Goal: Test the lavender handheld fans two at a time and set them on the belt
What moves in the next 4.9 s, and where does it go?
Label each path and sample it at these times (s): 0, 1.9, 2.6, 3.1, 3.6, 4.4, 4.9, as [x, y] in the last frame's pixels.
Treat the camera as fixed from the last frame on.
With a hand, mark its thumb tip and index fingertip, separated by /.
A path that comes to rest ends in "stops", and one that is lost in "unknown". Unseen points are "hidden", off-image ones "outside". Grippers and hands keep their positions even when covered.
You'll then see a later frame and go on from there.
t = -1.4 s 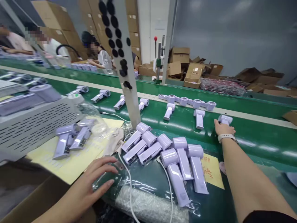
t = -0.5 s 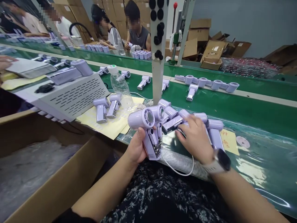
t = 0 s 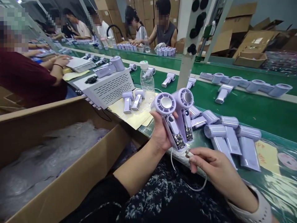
lavender handheld fan: [169, 119] [174, 127] [191, 134] [187, 130] [184, 133] [191, 134] [201, 150]
lavender handheld fan: [185, 113] [206, 130] [225, 145] [223, 143] [220, 148] [227, 145] [239, 161]
white charging cable: [195, 189] [192, 182] stops
left hand: [153, 108]/[178, 119] [179, 131]/[176, 121] [203, 151]/[197, 135] [199, 146]/[190, 132] [196, 142]/[189, 133] [203, 144]/[193, 135] [199, 145]/[193, 137]
right hand: [189, 156]/[190, 168] [214, 149]/[205, 128] [220, 156]/[215, 140] [223, 152]/[211, 144] [219, 151]/[210, 148] [227, 149]/[218, 148] [249, 157]/[229, 152]

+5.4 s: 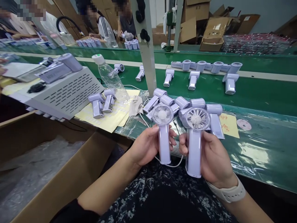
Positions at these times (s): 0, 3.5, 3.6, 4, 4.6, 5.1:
lavender handheld fan: [194, 79] [215, 82] [214, 81] [175, 102] [122, 115] [132, 116]
lavender handheld fan: [230, 82] [226, 80] [226, 80] [188, 94] [130, 104] [145, 106]
white charging cable: [173, 166] [173, 166] [173, 166] [173, 166] [176, 169] [165, 174]
right hand: [198, 125]/[189, 137] [216, 89]/[221, 87] [212, 89]/[217, 87] [185, 124]/[187, 108] [165, 131]/[163, 134] [153, 141]/[160, 155]

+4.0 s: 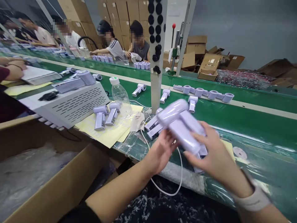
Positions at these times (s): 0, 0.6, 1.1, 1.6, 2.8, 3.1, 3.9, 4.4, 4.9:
lavender handheld fan: [179, 127] [131, 137] [142, 140] [126, 139] [83, 197] [74, 172] [80, 171] [151, 142] [166, 150]
lavender handheld fan: [190, 121] [141, 127] [155, 132] [142, 132] [100, 182] [90, 160] [98, 161] [185, 154] [199, 158]
white charging cable: [169, 194] [169, 202] [160, 208] [157, 199] [173, 198] stops
off-white wiping cloth: [137, 121] hidden hidden hidden [135, 124] [130, 135] [144, 130] [146, 130] [149, 131]
left hand: [161, 139]/[174, 127] [114, 134]/[142, 136] [123, 134]/[151, 140] [109, 133]/[139, 139] [77, 194]/[111, 192] [68, 167]/[106, 169] [69, 158]/[109, 166] [151, 145]/[160, 139] [172, 166]/[172, 146]
right hand: [186, 148]/[188, 133] [168, 154]/[165, 156] [157, 166]/[162, 182] [158, 167]/[158, 179] [134, 119]/[136, 116] [127, 125]/[131, 129] [135, 123]/[145, 105] [181, 165]/[179, 149] [196, 167]/[187, 159]

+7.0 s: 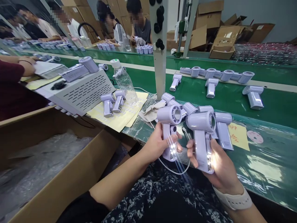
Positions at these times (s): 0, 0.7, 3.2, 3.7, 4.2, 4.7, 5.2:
lavender handheld fan: [169, 130] [172, 139] [207, 138] hidden hidden hidden hidden
lavender handheld fan: [203, 138] [205, 146] [216, 145] hidden hidden hidden hidden
lavender handheld fan: [211, 87] [211, 87] [211, 87] [211, 87] [262, 69] [159, 122] [141, 116]
lavender handheld fan: [254, 97] [254, 97] [254, 97] [254, 97] outside [173, 113] [152, 110]
white charging cable: [177, 173] [177, 173] [177, 173] [177, 173] [177, 173] [177, 173] [174, 180]
left hand: [177, 134]/[172, 127] [185, 150]/[184, 136] [224, 168]/[218, 121] [157, 131]/[162, 127] [159, 131]/[161, 127] [151, 115]/[170, 119] [113, 119]/[142, 118]
right hand: [207, 136]/[193, 137] [211, 134]/[197, 142] [195, 169]/[209, 112] outside [234, 95]/[240, 94] [171, 149]/[171, 134] [166, 149]/[164, 150]

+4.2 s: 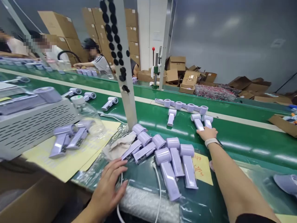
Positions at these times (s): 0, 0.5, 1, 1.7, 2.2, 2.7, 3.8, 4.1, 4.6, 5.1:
lavender handheld fan: [198, 122] [79, 205] [25, 207] outside outside [30, 189] outside [72, 209] outside outside
lavender handheld fan: [208, 122] [125, 167] [87, 170] [91, 180] [78, 194] [76, 164] [94, 221] outside outside outside
white charging cable: [160, 198] [160, 198] outside outside outside outside stops
left hand: [123, 180]/[126, 173] [100, 172]/[129, 169] [34, 192]/[93, 173] [37, 194]/[96, 187] outside/[94, 205] outside/[67, 177] outside/[123, 200] [95, 188]/[114, 179] [118, 219]/[127, 179] [116, 221]/[125, 186]
right hand: [199, 127]/[202, 126] [128, 215]/[131, 189] [122, 215]/[120, 216] outside [118, 215]/outside [142, 162]/[144, 170] unknown

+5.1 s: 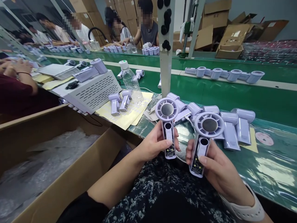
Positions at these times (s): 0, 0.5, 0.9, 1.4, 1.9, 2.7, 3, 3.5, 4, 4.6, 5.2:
lavender handheld fan: [168, 126] [171, 129] [168, 130] [169, 132] [168, 128] [121, 148] [115, 143] [129, 138] [136, 142] [137, 139] [108, 134]
lavender handheld fan: [205, 141] [211, 144] [207, 140] [210, 141] [204, 144] [137, 143] [127, 137] [144, 127] [152, 130] [154, 131] [121, 124]
off-white wiping cloth: [152, 111] [152, 111] [152, 111] [152, 111] [152, 111] [152, 111] [144, 115] [137, 143] [146, 150] [154, 153] [136, 103]
left hand: [175, 143]/[174, 128] [177, 138]/[175, 128] [175, 138]/[175, 129] [174, 141]/[175, 130] [175, 134]/[171, 130] [106, 143]/[130, 148] [101, 137]/[124, 143] [113, 133]/[138, 143] [122, 140]/[144, 149] [125, 128]/[145, 144] [86, 137]/[122, 136]
right hand: [197, 152]/[192, 142] [203, 148]/[198, 144] [203, 143]/[197, 142] [205, 145]/[198, 145] [200, 143]/[195, 145] [141, 134]/[151, 143] [152, 105]/[150, 109] [140, 128]/[154, 121] [147, 133]/[156, 113] [154, 133]/[162, 116] [141, 123]/[139, 120]

